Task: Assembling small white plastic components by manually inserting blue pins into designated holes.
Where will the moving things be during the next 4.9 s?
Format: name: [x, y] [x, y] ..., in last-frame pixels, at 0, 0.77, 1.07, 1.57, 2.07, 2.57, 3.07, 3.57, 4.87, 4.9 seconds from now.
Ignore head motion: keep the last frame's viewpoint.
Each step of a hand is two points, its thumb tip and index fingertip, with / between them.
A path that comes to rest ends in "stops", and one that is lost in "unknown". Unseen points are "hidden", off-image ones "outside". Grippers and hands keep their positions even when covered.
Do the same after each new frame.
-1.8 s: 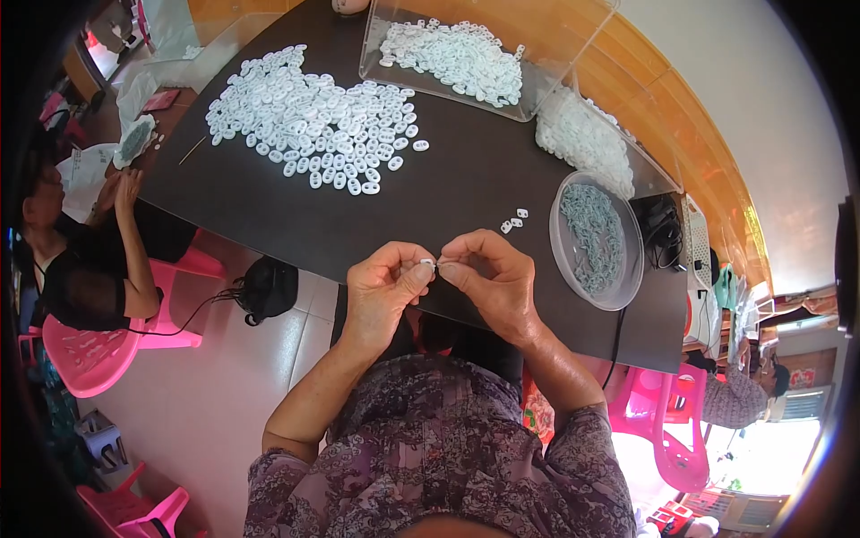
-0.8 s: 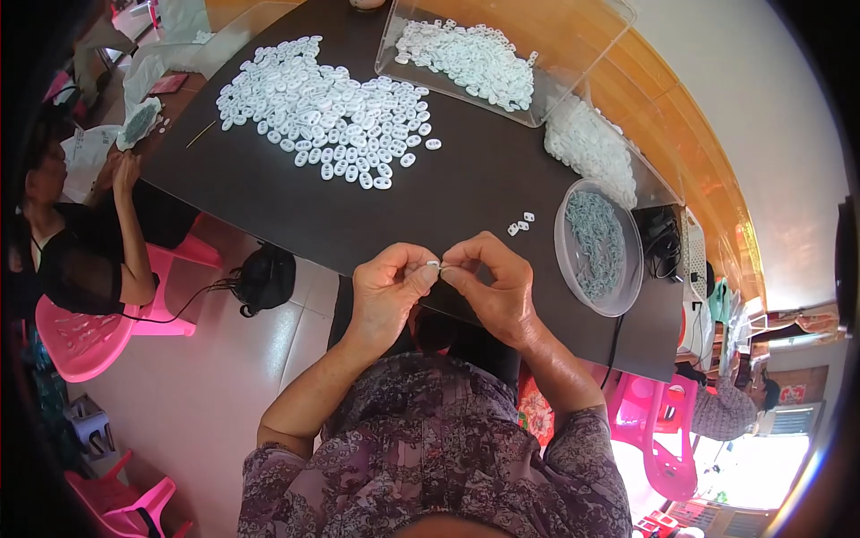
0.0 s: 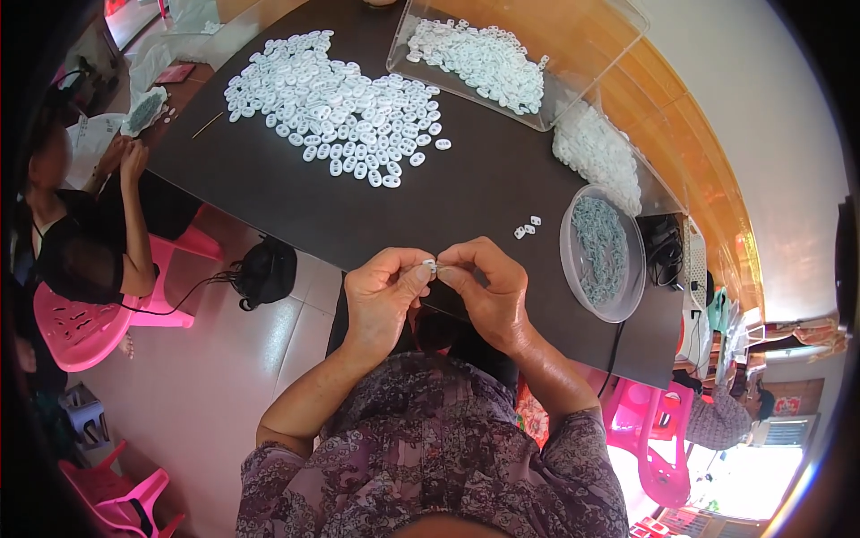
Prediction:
small white two-hole insert: [429, 265] [411, 256] [380, 240] [384, 237] [411, 248] [412, 252] [410, 254] [419, 254] [429, 263] [429, 263]
white oval plastic shell: [391, 180] [391, 180] [391, 180] [409, 195] [431, 235] [427, 240] [424, 243] [423, 249] [428, 256] [428, 256]
thin blue pin: [435, 266] [418, 257] [390, 239] [395, 236] [420, 245] [420, 250] [417, 251] hidden hidden hidden
left hand: [428, 266]/[432, 259] [412, 258]/[413, 255] [380, 240]/[383, 235] [382, 239]/[387, 230] [412, 252]/[415, 236] [416, 257]/[416, 243] [415, 258]/[413, 246] [420, 259]/[419, 235] stops
right hand: [442, 270]/[446, 259] [425, 257]/[429, 257] [409, 190]/[403, 177] [418, 193]/[412, 183] [442, 228]/[434, 224] [438, 237]/[432, 231] [435, 239]/[431, 233] [437, 248]/[429, 240] [434, 276]/[433, 247] [432, 276]/[432, 247]

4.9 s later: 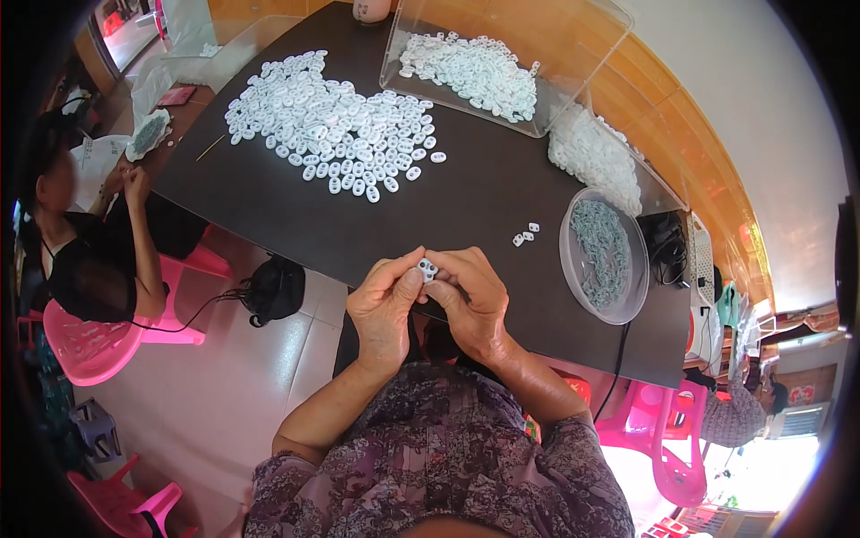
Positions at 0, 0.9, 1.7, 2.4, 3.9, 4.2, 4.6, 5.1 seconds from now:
small white two-hole insert: [429, 274] [427, 281] [429, 283] [431, 288] [578, 188] hidden hidden hidden
white oval plastic shell: [427, 268] [426, 277] [429, 281] [431, 286] [582, 187] hidden hidden hidden
left hand: [421, 274]/[423, 251] [414, 282]/[419, 264] [419, 284]/[423, 265] [419, 286]/[425, 275] [418, 264]/[421, 245] [419, 265]/[424, 252] [423, 264]/[428, 253] [428, 266]/[430, 257]
right hand: [433, 287]/[431, 259] [421, 290]/[432, 265] [424, 292]/[438, 265] [427, 294]/[438, 273] [582, 193]/[593, 184] [646, 138]/[649, 133] [642, 140]/[642, 133] [536, 247]/[538, 246]

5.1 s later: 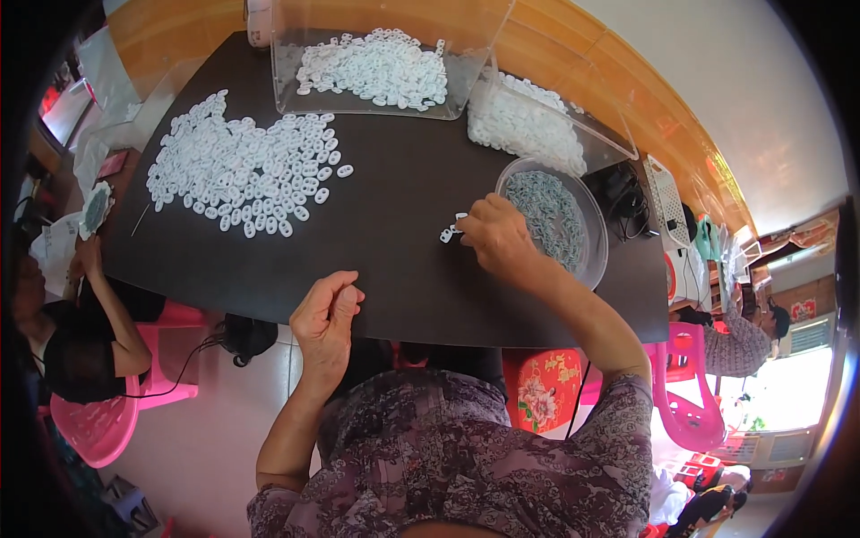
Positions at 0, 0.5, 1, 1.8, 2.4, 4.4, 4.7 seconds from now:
small white two-hole insert: [456, 229] [417, 246] [375, 266] [342, 283] [342, 277] hidden [348, 279]
left hand: [352, 288]/[354, 277] [356, 282]/[359, 271] [369, 271]/[371, 261] [337, 283]/[340, 280] [341, 277]/[344, 268] unknown
right hand: [470, 235]/[470, 234] [463, 227]/[466, 233] [387, 264]/[385, 267] [368, 248]/[360, 238] [535, 220]/[534, 214] [514, 230]/[516, 227] [521, 230]/[523, 219]

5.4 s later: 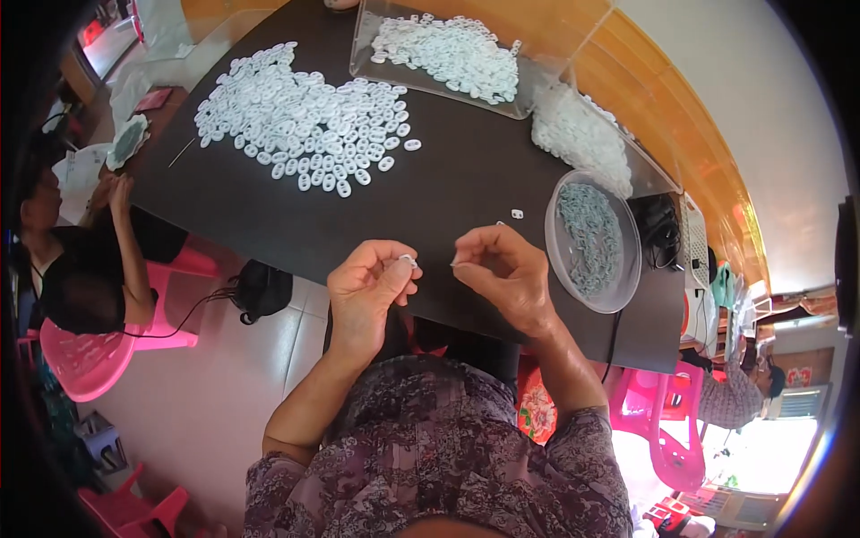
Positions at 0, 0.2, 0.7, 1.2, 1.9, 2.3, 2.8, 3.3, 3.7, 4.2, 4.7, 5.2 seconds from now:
small white two-hole insert: [407, 260] [404, 263] [404, 268] [405, 268] [391, 260] [386, 259] [381, 248] [382, 246] [386, 251] [390, 258] stops
white oval plastic shell: [413, 144] [413, 144] [413, 144] [413, 144] [413, 144] [413, 144] [413, 145] [405, 193] [403, 234] [399, 245] [400, 248] [397, 257]
thin blue pin: [454, 264] [428, 264] [415, 269] [411, 268] [397, 260] [391, 258] [391, 245] [389, 244] [394, 248] [396, 255] hidden hidden
left hand: [406, 259]/[409, 254] [403, 264]/[407, 256] [407, 270]/[410, 265] [406, 272]/[404, 270] [387, 258]/[394, 251] [386, 259]/[393, 253] [378, 249]/[384, 241] [377, 247]/[383, 240] [384, 255]/[388, 241] [391, 262]/[394, 249] [394, 264]/[395, 249] [394, 265]/[392, 238]
right hand: [459, 272]/[461, 244] [435, 272]/[434, 243] [425, 272]/[422, 246] [416, 270]/[417, 250] [409, 252]/[406, 242] [399, 252]/[399, 242] [424, 141]/[424, 134] [412, 194]/[412, 193] [414, 230]/[405, 223] [410, 241]/[404, 234] [413, 247]/[404, 238] [412, 258]/[403, 249]

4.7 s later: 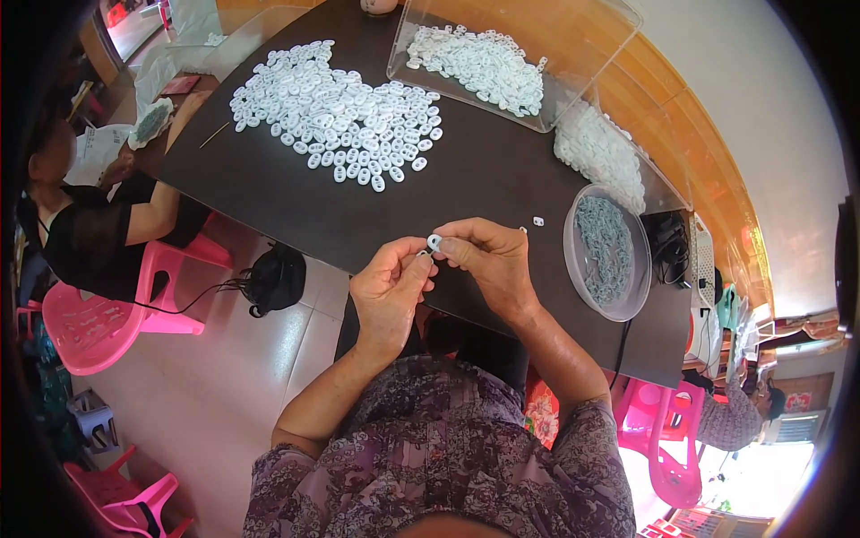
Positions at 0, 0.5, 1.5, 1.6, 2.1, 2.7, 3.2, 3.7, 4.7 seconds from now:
small white two-hole insert: [425, 253] [427, 256] [433, 268] [433, 267] [438, 271] [442, 274] [449, 276] [445, 275] [463, 285]
white oval plastic shell: [434, 242] [430, 251] [433, 259] [435, 262] [438, 265] [445, 270] [452, 272] [454, 274] [471, 283]
left hand: [426, 258]/[427, 244] [426, 258]/[425, 233] [421, 267]/[425, 242] [425, 272]/[429, 244] [430, 274]/[430, 249] [431, 276]/[433, 259] [438, 278]/[438, 263] [419, 273]/[428, 263] [451, 284]/[452, 279]
right hand: [445, 243]/[437, 234] [444, 254]/[435, 244] [439, 277]/[440, 248] [441, 275]/[439, 245] [442, 280]/[444, 250] [441, 280]/[449, 254] [444, 281]/[457, 259] [442, 285]/[458, 259] [457, 286]/[469, 269]

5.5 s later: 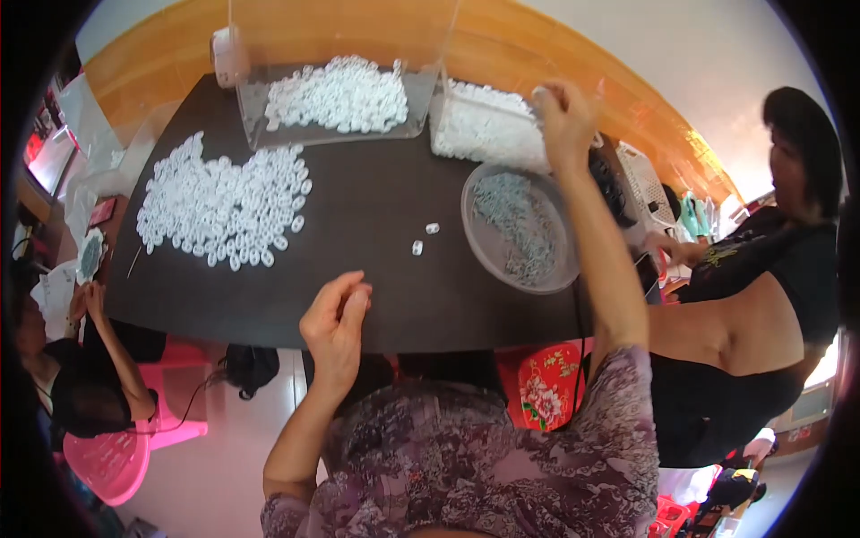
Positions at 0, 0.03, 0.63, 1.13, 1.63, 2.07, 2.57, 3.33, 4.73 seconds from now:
small white two-hole insert: [417, 247] [417, 247] [402, 268] [387, 290] [385, 295] [384, 299] [383, 303] hidden hidden
left hand: [360, 292]/[359, 278] [363, 288]/[361, 276] [412, 251]/[411, 249] [390, 289]/[389, 290] [388, 301]/[386, 303] unknown
right hand: [538, 98]/[539, 99] [542, 91]/[545, 90] [482, 184]/[480, 176] [490, 216]/[487, 212] [492, 223]/[490, 218] [479, 223]/[481, 222] [476, 222]/[477, 220] [507, 240]/[506, 234] [507, 226]/[505, 222]

